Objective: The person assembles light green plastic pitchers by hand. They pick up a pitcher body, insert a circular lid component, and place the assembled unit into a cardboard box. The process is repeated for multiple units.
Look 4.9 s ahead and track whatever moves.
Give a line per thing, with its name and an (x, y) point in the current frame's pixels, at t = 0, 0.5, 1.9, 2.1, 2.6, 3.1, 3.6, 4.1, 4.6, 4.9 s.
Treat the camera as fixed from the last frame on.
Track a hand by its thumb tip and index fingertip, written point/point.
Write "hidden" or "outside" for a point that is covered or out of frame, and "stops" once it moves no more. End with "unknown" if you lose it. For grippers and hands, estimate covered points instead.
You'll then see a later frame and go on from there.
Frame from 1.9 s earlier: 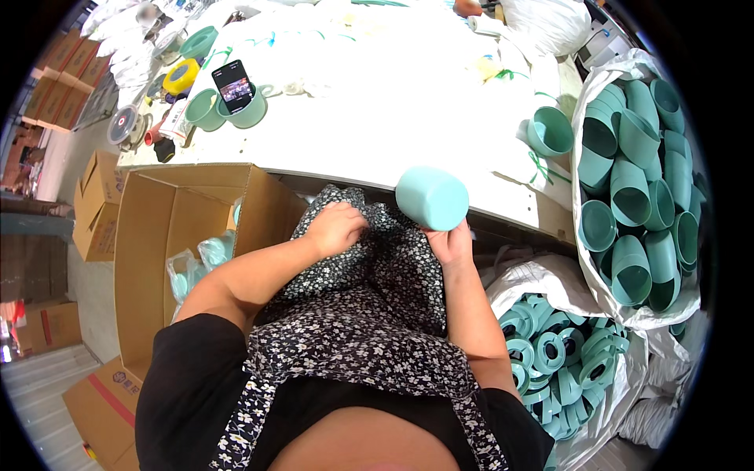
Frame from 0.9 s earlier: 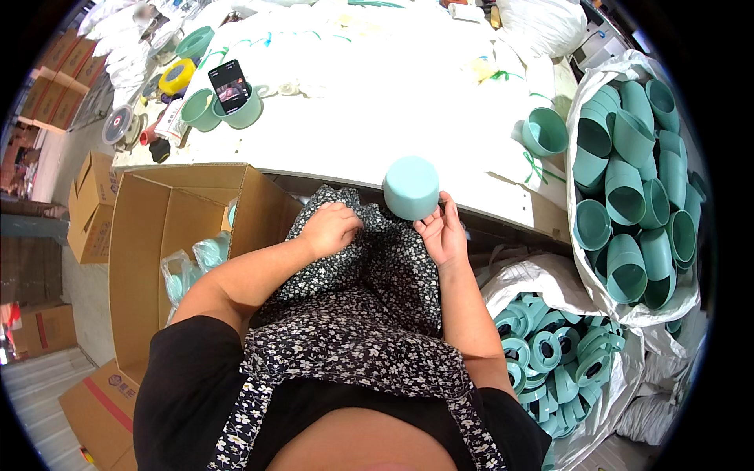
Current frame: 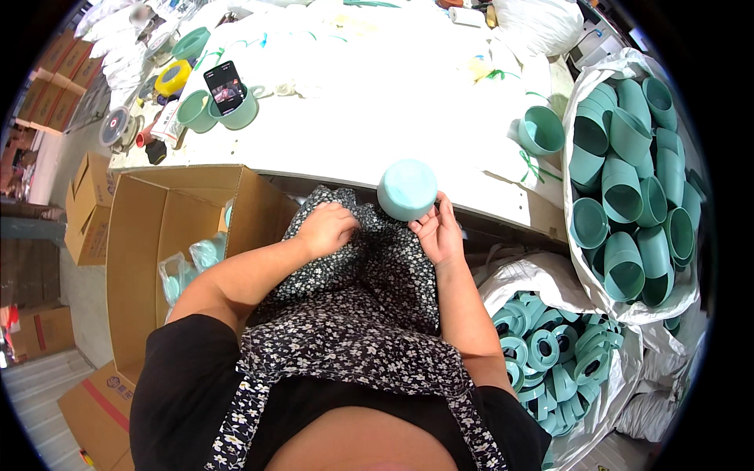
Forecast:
light green plastic cup cap: (406, 190) (406, 189) (403, 180) (404, 180) (398, 172) (497, 197) (494, 200) stops
right hand: (447, 199)/(436, 194) (446, 199)/(436, 195) (437, 200)/(431, 188) (426, 207)/(433, 192) (383, 186)/(397, 150) (492, 194)/(507, 172) (493, 180)/(503, 174) (499, 184)/(506, 179) stops

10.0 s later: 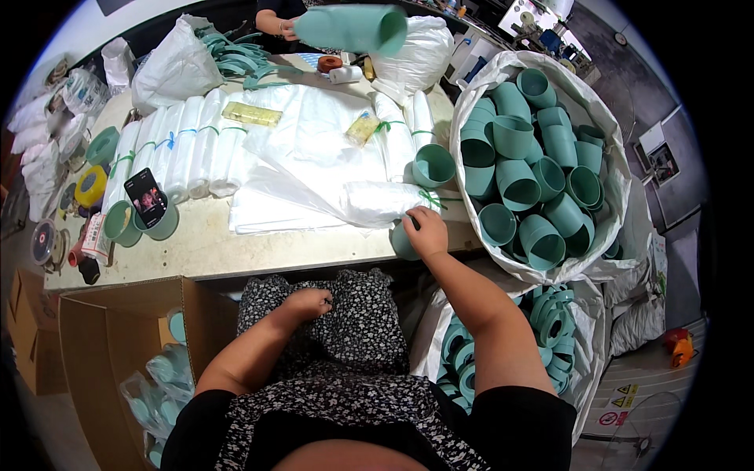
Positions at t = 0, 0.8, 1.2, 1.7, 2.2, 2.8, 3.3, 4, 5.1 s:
light green plastic cup cap: (405, 239) (403, 239) (404, 239) (361, 315) (304, 344) (324, 357) hidden hidden hidden
light green pitcher body: (350, 29) (298, 110) (295, 116) (251, 292) (293, 267) (322, 275) (355, 319) (333, 319) (336, 315)
green round lid with black centre: hidden hidden hidden hidden (460, 340) (470, 356) (371, 220) (351, 245) (368, 229)
left hand: (330, 309)/(329, 301) (275, 147)/(250, 148) (258, 131)/(258, 128) (125, 234)/(139, 229) (216, 156)/(216, 171) (244, 187)/(253, 177) (334, 261)/(304, 171) (345, 327)/(325, 231) (372, 274)/(357, 224)
right hand: (407, 220)/(411, 214) (404, 223)/(409, 216) (396, 231)/(401, 215) (384, 298)/(373, 285) (458, 339)/(463, 329) (482, 354)/(492, 342) (413, 274)/(417, 204) (385, 332)/(402, 236) (381, 292)/(412, 229)

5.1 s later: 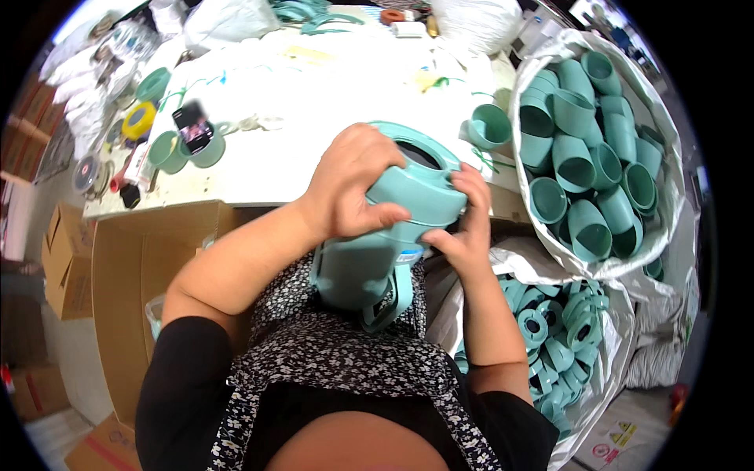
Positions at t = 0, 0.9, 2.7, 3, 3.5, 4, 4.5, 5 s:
light green plastic cup cap: hidden (319, 287) hidden hidden hidden hidden (312, 284) (323, 262)
light green pitcher body: (368, 253) (390, 257) (390, 259) (388, 257) (385, 255) (384, 253) (379, 259) (390, 252)
green round lid with black centre: (412, 174) (471, 229) (465, 243) (463, 239) (461, 238) (456, 231) stops
clear plastic bag: (373, 135) (373, 135) (359, 158) (361, 156) (353, 147) (354, 137) (361, 150) (361, 121)
left hand: (408, 217)/(401, 166) (332, 202)/(333, 188) (340, 163)/(339, 157) (355, 162)/(360, 157) (329, 127)/(327, 125) (323, 93)/(325, 96) (394, 201)/(392, 205) (337, 74)/(328, 42)
right hand: (417, 240)/(457, 183) (501, 310)/(502, 268) (499, 290)/(502, 280) (498, 294)/(501, 276) (497, 298)/(500, 275) (492, 298)/(495, 269) (491, 300)/(495, 271) (492, 290)/(492, 276)

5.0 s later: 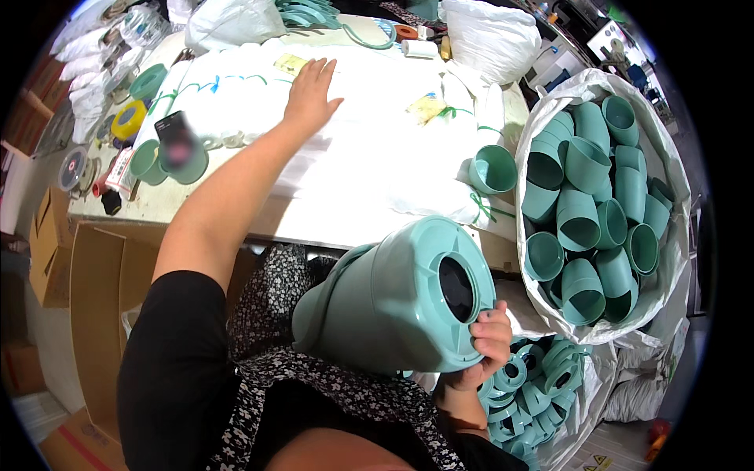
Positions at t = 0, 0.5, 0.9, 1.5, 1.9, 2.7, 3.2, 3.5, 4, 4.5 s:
light green plastic cup cap: (304, 318) (296, 316) (307, 304) (308, 302) hidden hidden (294, 339) (261, 351) (218, 366) (188, 374)
light green pitcher body: (375, 306) (367, 311) (374, 307) (370, 300) (363, 311) (361, 318) (368, 324) (365, 291) (356, 242) (239, 273)
green round lid with black centre: (445, 292) (443, 295) (443, 302) (429, 295) (421, 302) (425, 318) (449, 310) (433, 248) (386, 150) (264, 200)
clear plastic bag: (359, 147) (343, 143) (346, 135) (376, 127) (403, 160) (377, 150) (439, 210) (387, 239) (356, 229) (212, 306)
left hand: (340, 96)/(333, 59) (332, 112)/(326, 86) (333, 105)/(320, 77) (367, 120)/(357, 108) (382, 192)/(374, 191) (402, 212)/(398, 207) (363, 259)/(369, 251) (342, 243)/(347, 243) (318, 314)/(310, 279) (183, 292)/(167, 261)
right hand: (475, 364)/(476, 347) (471, 361)/(478, 348) (475, 349)/(479, 347) (454, 336)/(473, 344) (447, 365)/(464, 361) (415, 196)/(404, 195) (501, 305)/(492, 302) (402, 370)/(399, 366) (357, 348)/(358, 346) (308, 348)/(296, 334)

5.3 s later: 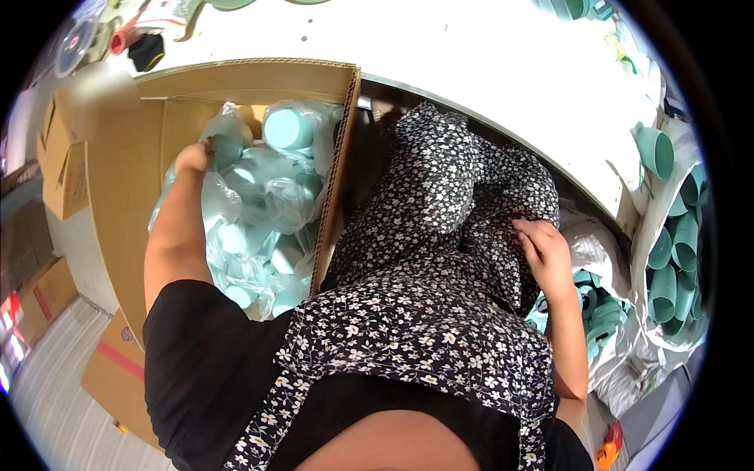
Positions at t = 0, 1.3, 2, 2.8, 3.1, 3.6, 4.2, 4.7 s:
light green plastic cup cap: (654, 152) (651, 151) (645, 261) (641, 309) (613, 335) (503, 293) (536, 322) (449, 260)
light green pitcher body: outside outside outside (573, 16) (399, 86) (508, 148) (535, 172) (417, 125)
green round lid with black centre: hidden hidden hidden hidden hidden (541, 324) (540, 289) (541, 280)
left hand: (209, 153)/(209, 143) (345, 75)/(353, 48) unknown
right hand: (524, 235)/(520, 224) (626, 151)/(632, 143) (611, 294)/(629, 280) (625, 349)/(636, 297) (605, 321)/(599, 273) (548, 312)/(553, 313) (539, 302)/(536, 298) (537, 291)/(535, 304)

